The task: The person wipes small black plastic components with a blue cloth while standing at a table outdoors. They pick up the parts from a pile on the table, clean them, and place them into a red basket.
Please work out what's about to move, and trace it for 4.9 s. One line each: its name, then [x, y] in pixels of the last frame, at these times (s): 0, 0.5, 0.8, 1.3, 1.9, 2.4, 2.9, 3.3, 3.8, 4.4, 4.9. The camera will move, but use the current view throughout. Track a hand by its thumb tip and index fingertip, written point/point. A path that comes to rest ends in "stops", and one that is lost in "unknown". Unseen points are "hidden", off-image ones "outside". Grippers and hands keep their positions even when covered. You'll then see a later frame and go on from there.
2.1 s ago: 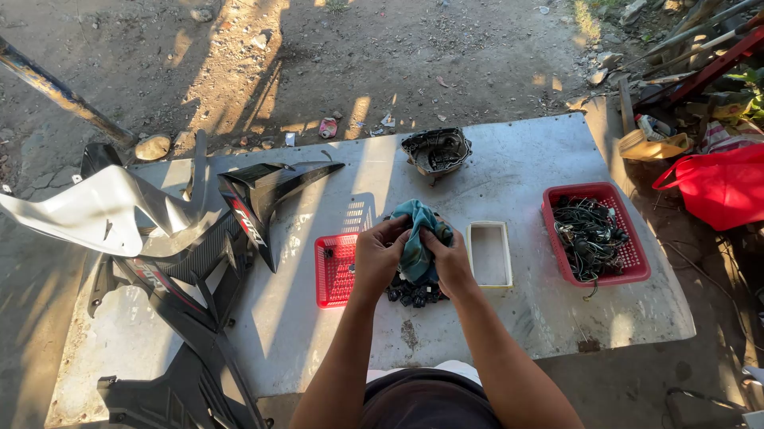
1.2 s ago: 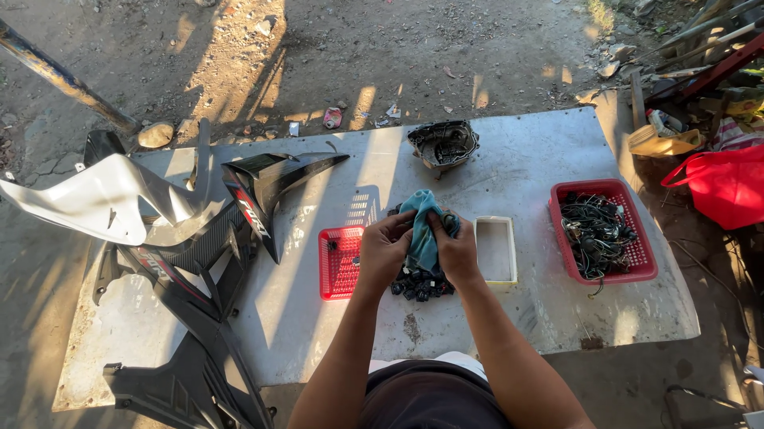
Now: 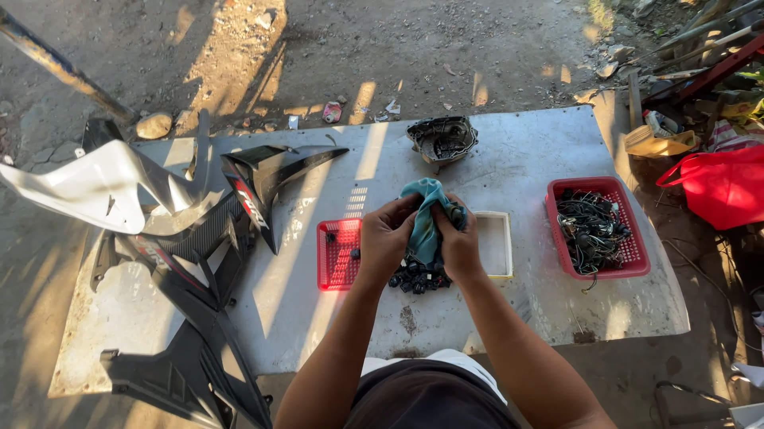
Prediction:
blue cloth: [426, 218] [446, 210] [448, 210] [436, 225] [435, 224] [440, 226] [452, 219] [450, 219] [434, 226] stops
left hand: [423, 211]/[417, 190] [416, 208]/[413, 190] [397, 202]/[406, 188] [435, 208]/[438, 221] [417, 212]/[410, 196] [408, 209]/[413, 191] [391, 202]/[409, 186] [389, 201]/[418, 191] [423, 213]/[426, 195] [425, 217]/[428, 200] [429, 219]/[430, 202]
right hand: [430, 202]/[429, 199] [462, 188]/[440, 199] [478, 191]/[461, 185] [442, 202]/[441, 213] [436, 202]/[435, 216] [440, 202]/[439, 206] [476, 196]/[469, 200] [472, 202]/[468, 203] [439, 215]/[444, 216] [445, 216]/[451, 214] [448, 217]/[451, 214]

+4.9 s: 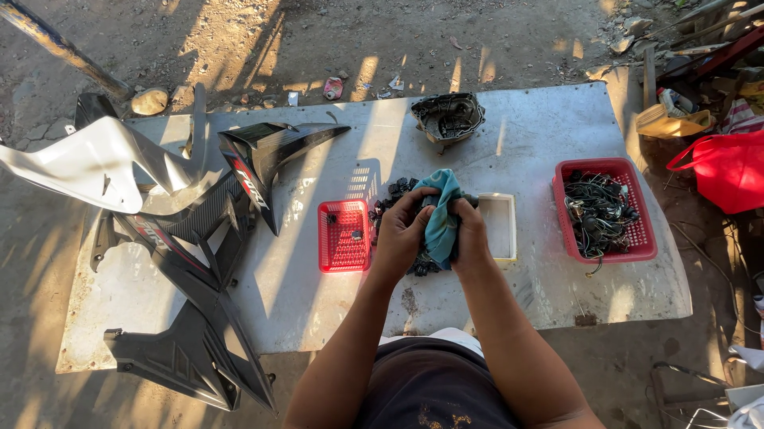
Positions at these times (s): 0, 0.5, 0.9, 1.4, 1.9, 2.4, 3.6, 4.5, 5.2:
blue cloth: [441, 216] [434, 219] [436, 220] [436, 222] [437, 224] [440, 225] [437, 235] [444, 234] [446, 233]
left hand: [434, 208]/[436, 190] [419, 199]/[425, 188] [423, 202]/[430, 189] [425, 205]/[431, 193] [428, 206]/[435, 192] [429, 209]/[433, 192] [422, 205]/[429, 215] [436, 207]/[438, 201] [434, 209]/[438, 200]
right hand: [453, 205]/[456, 202] [438, 201]/[444, 203] [433, 201]/[440, 203] [439, 197]/[445, 199] [445, 206]/[443, 203] [446, 206]/[438, 207] [434, 225]/[433, 211] [446, 202]/[448, 204] [453, 205]/[450, 204]

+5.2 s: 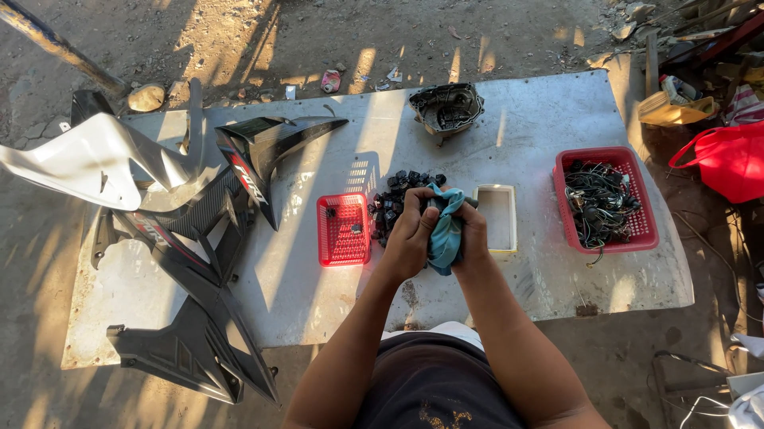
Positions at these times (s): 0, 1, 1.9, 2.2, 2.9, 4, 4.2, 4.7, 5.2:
blue cloth: [445, 229] [443, 226] [434, 221] [437, 218] [435, 218] [462, 209] [458, 208] [423, 222] [423, 224]
left hand: [433, 205]/[437, 195] [431, 206]/[439, 195] [422, 201]/[432, 188] [425, 205]/[436, 191] [417, 201]/[431, 191] [374, 188]/[408, 182] [373, 189]/[409, 179] [401, 180]/[425, 200] [402, 193]/[422, 211]
right hand: [452, 200]/[450, 199] [452, 201]/[450, 203] [442, 192]/[449, 198] [441, 186]/[439, 195] [439, 187]/[443, 201] [481, 184]/[476, 183] [474, 183]/[472, 185] [409, 208]/[416, 188] [414, 210]/[415, 185]

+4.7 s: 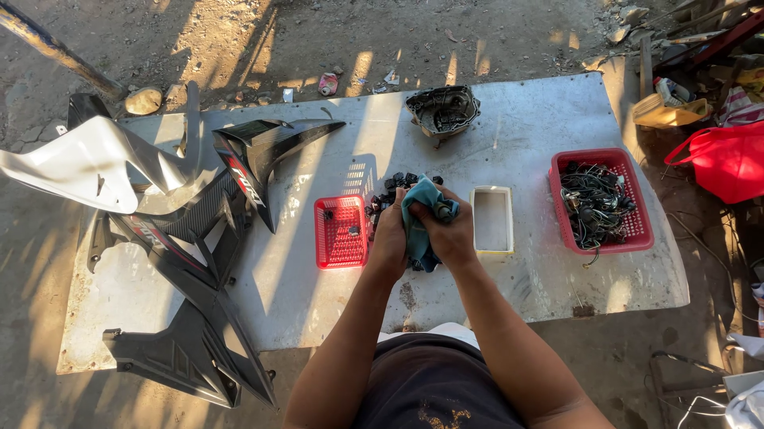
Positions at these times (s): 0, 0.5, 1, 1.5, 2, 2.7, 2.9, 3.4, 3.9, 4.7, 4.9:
blue cloth: [421, 220] [422, 223] [422, 229] [419, 230] [416, 226] [417, 232] [418, 233] [419, 237] [425, 238] [461, 235] [477, 239]
left hand: [399, 178]/[423, 199] [401, 192]/[421, 209] [399, 194]/[412, 217] [403, 190]/[406, 225] [396, 180]/[406, 216] [398, 194]/[398, 227] [398, 193]/[395, 230] [403, 193]/[401, 233] [410, 192]/[407, 234] [434, 192]/[441, 224] [442, 197]/[448, 217]
right hand: [408, 207]/[415, 187] [412, 208]/[414, 184] [413, 213]/[410, 190] [408, 218]/[411, 196] [404, 205]/[414, 195] [412, 208]/[409, 189] [408, 214]/[406, 193] [416, 221]/[409, 194] [419, 221]/[414, 196] [457, 216]/[450, 197] [475, 216]/[461, 200]

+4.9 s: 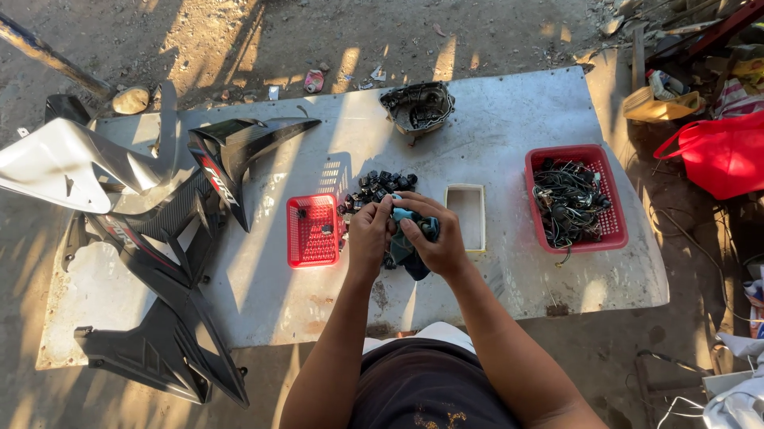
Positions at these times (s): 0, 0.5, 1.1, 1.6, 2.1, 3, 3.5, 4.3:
blue cloth: [408, 241] [403, 240] [334, 248] [316, 233] [311, 251] [326, 252] [320, 247] [321, 209]
small black plastic switch: hidden hidden hidden hidden [320, 254] [329, 253] [328, 252] [327, 207]
left hand: [385, 198]/[393, 217] [370, 209]/[383, 226] [316, 198]/[324, 207] [263, 214]/[270, 220] [294, 235]/[299, 237] [308, 236]/[307, 234] [307, 235]/[307, 236] [304, 186]/[305, 188]
right hand: [406, 217]/[394, 201] [419, 207]/[406, 187] [325, 205]/[321, 218] [307, 194]/[305, 199] [302, 230]/[303, 226] [312, 232]/[315, 230] [307, 227]/[313, 231] [313, 188]/[316, 187]

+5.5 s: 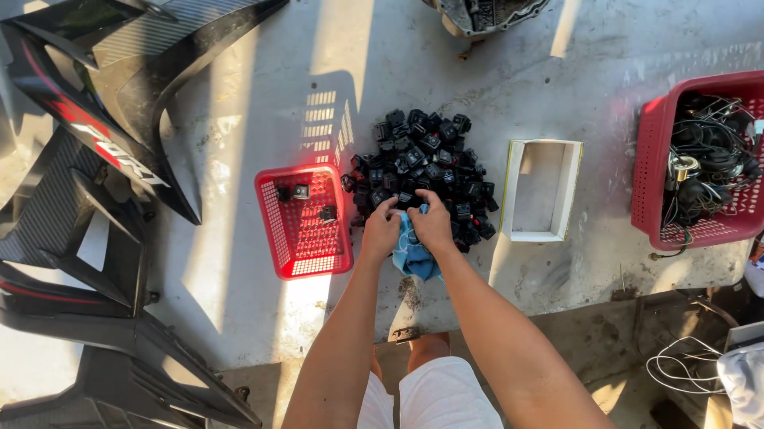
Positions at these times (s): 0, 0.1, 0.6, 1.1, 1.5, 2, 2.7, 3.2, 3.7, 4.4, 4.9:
blue cloth: [413, 247] [415, 248] [411, 256] [449, 308] outside outside outside outside outside outside outside
small black plastic switch: [403, 199] [403, 199] [401, 212] [403, 254] [452, 391] hidden hidden hidden hidden hidden hidden
left hand: [394, 216]/[395, 198] [396, 216]/[394, 198] [397, 210]/[396, 210] [393, 254]/[398, 238] [446, 410]/[456, 397] outside outside outside outside outside outside
right hand: [411, 210]/[417, 194] [413, 213]/[414, 196] [407, 222]/[405, 214] [449, 257]/[448, 250] [464, 423]/[462, 375] outside outside outside outside outside outside

